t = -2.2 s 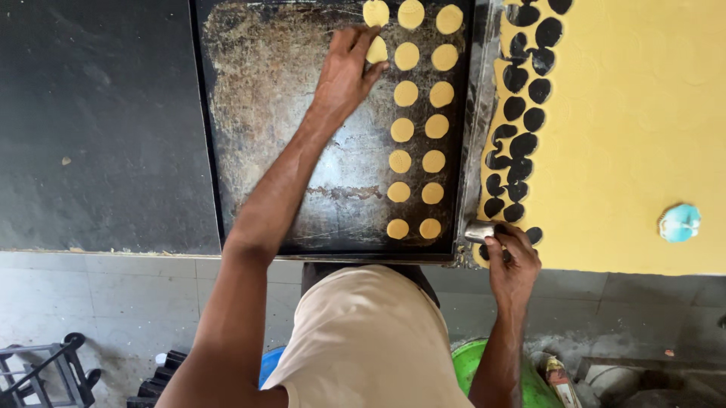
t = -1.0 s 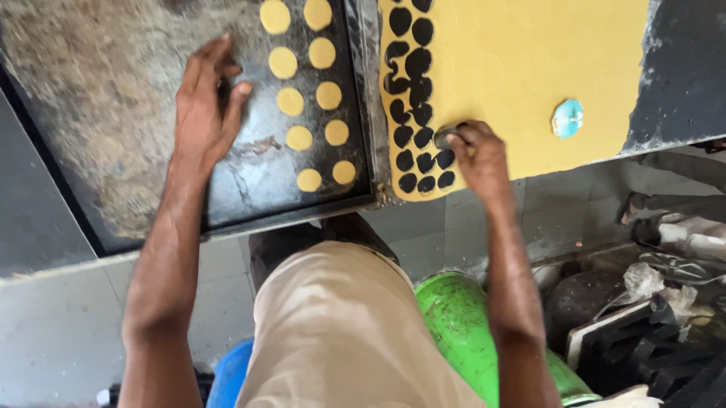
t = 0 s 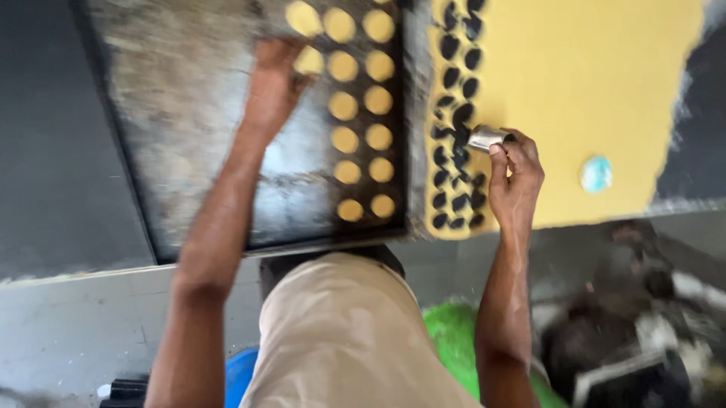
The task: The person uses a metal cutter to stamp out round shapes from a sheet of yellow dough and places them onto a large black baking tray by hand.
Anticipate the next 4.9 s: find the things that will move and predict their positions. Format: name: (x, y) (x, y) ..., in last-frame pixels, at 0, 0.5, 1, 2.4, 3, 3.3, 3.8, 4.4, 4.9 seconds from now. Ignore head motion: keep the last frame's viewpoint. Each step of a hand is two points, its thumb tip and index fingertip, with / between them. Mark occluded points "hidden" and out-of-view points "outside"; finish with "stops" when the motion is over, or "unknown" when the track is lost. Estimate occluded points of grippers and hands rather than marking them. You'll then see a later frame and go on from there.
metal round cutter: (487, 138) (490, 144) (331, 114) (282, 131) (477, 105) (470, 107) (362, 137) (477, 70) (401, 118)
yellow dough round: (309, 61) (279, 58) stops
yellow dough round: hidden hidden hidden (264, 145) (285, 137) (266, 141) stops
yellow dough round: hidden hidden hidden hidden hidden hidden (268, 184) (275, 175) (249, 184)
left hand: (313, 78)/(307, 38) (294, 76)/(283, 47) (274, 118)/(279, 86) (264, 146)/(270, 119) (295, 152)/(284, 119) (272, 169)/(264, 149) (284, 190)/(283, 161) (293, 188)/(277, 155) (256, 218)/(254, 198)
right hand: (495, 145)/(493, 143) (490, 149)/(488, 145) (328, 120)/(352, 111) (290, 139)/(313, 135) (482, 115)/(474, 108) (464, 107)/(481, 100) (364, 135)/(372, 135) (483, 80)/(475, 83) (395, 126)/(417, 126)

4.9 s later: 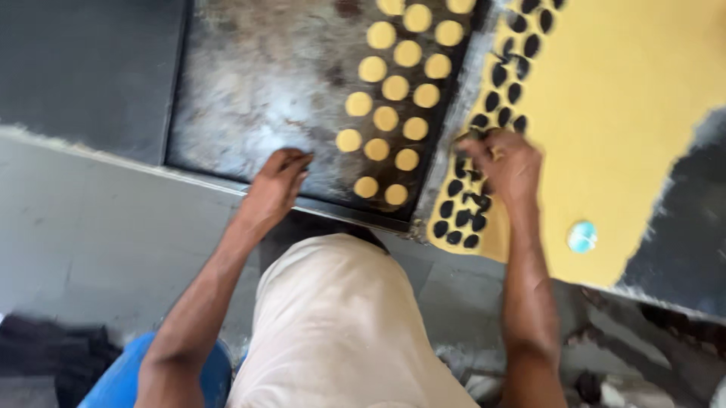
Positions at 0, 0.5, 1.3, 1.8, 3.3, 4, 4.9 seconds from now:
metal round cutter: (470, 143) (444, 160) (529, 116) outside outside (564, 74) (569, 76)
left hand: (303, 175)/(311, 157) (317, 193)/(328, 160) (326, 189)/(332, 174) outside (332, 9)/outside (353, 4)/outside (305, 57)/(304, 35)
right hand: (463, 148)/(479, 156) (450, 165)/(451, 163) (539, 109)/(544, 110) outside outside (573, 78)/(563, 78) (576, 85)/(570, 76)

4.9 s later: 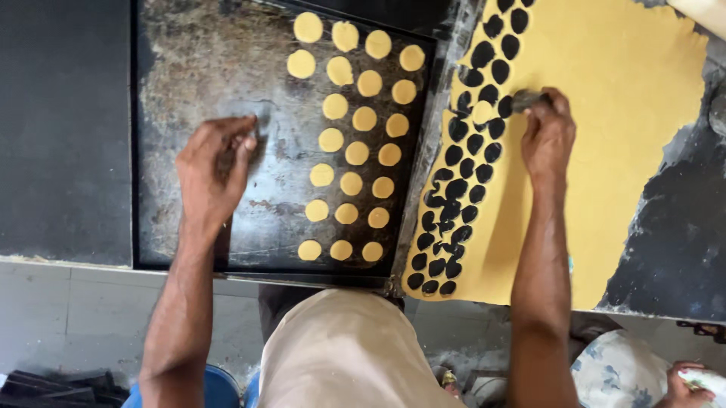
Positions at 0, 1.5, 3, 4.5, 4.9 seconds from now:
metal round cutter: (526, 102) (545, 49) (562, 38) (585, 1) outside
yellow dough round: hidden hidden hidden (282, 99) (303, 107)
left hand: (255, 137)/(251, 119) (285, 375)/(280, 322) (305, 85)/(293, 45) (280, 123)/(265, 91) (260, 163)/(251, 143)
right hand: (535, 109)/(527, 102) (553, 63)/(543, 52) (568, 44)/(564, 38) (596, 9)/(581, 9) outside

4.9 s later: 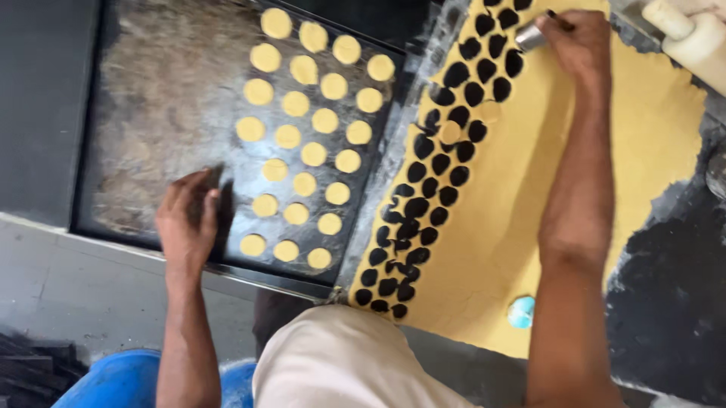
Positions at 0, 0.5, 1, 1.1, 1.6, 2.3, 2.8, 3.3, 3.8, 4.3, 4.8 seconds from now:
metal round cutter: (533, 35) (276, 172) (497, 108) (549, 64) (575, 15) (296, 201) (570, 27) outside (342, 194) (398, 235) (444, 276)
yellow dough round: hidden hidden hidden hidden hidden (241, 219) (233, 208) (264, 221) stops
yellow dough round: hidden hidden hidden hidden hidden hidden hidden hidden (329, 207) (255, 254) (256, 255)
left hand: (214, 192)/(206, 173) (238, 196)/(236, 161) (262, 189)/(247, 160) (260, 190)/(241, 159) (236, 214)/(229, 195) (239, 233)/(233, 208) (246, 221)/(224, 190) (236, 226)/(213, 204) (214, 236)/(220, 219) (255, 266)/(261, 234) (444, 178)/(450, 166)
right hand: (539, 23)/(545, 32) (271, 183)/(293, 168) (499, 113)/(497, 113) (559, 74)/(548, 72) outside/(594, 2) (293, 212)/(306, 202) (577, 38)/(573, 37) outside (349, 197)/(358, 192) (401, 247)/(411, 238) (451, 284)/(451, 281)

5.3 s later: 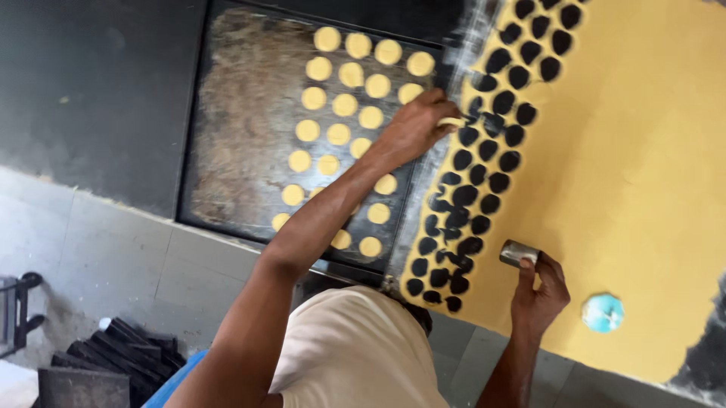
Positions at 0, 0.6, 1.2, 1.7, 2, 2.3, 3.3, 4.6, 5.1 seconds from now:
metal round cutter: (518, 254) (409, 253) (457, 268) (503, 286) (500, 277) (490, 276) (411, 269) (436, 219) (373, 96)
yellow dough round: (451, 121) (285, 36) (314, 32) stops
yellow dough round: (535, 93) (535, 93) (535, 93) (535, 93) (527, 95) (524, 83) (301, 58) (292, 49) (292, 49)
left hand: (447, 128)/(451, 111) (296, 50)/(280, 14) (468, 86)/(484, 70) (524, 85)/(539, 70) (522, 96)/(530, 75) (516, 88)/(513, 70) (314, 71)/(299, 47) (261, 150)/(263, 136) (332, 95)/(334, 64)
right hand: (523, 259)/(527, 258) (413, 258)/(424, 256) (459, 273)/(471, 273) (507, 292)/(515, 294) (503, 283)/(513, 284) (492, 283)/(502, 284) (412, 275)/(421, 274) (442, 210)/(454, 212) (372, 97)/(381, 102)

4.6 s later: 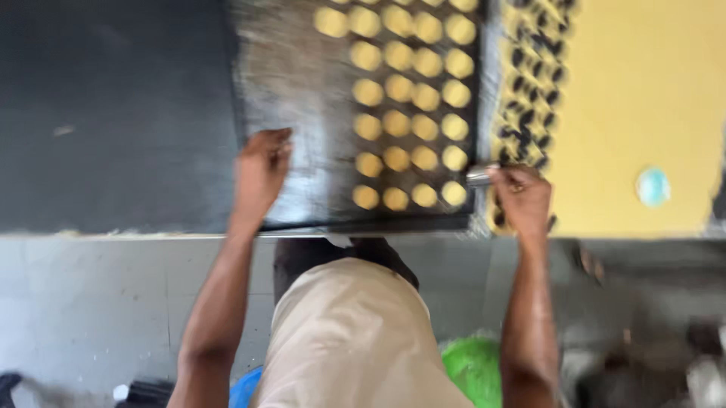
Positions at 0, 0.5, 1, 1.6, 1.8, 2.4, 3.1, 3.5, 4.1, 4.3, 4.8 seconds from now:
metal round cutter: (482, 177) (406, 59) (538, 212) (547, 201) (459, 164) (471, 159) (558, 179) (338, 123) (534, 163) (546, 153) (447, 159)
yellow dough round: hidden (351, 52) (313, 47) stops
yellow dough round: hidden hidden hidden hidden (446, 165) (324, 85) (306, 81) stops
left hand: (291, 144)/(291, 127) (347, 69)/(348, 33) (301, 62)/(296, 35) (271, 107)/(268, 96) (299, 109)/(304, 90) (325, 101)/(325, 68) (292, 111)/(291, 97) (285, 119)/(298, 94) (298, 137)/(292, 104) (290, 133)/(283, 108) (286, 153)/(294, 130)
right hand: (488, 166)/(499, 166) (407, 60)/(414, 64) (537, 222)/(534, 218) (547, 191)/(555, 191) (459, 164)/(475, 160) (480, 173)/(482, 171) (558, 170)/(566, 170) (328, 129)/(352, 121) (534, 170)/(526, 168) (550, 166)/(544, 161) (440, 164)/(463, 166)

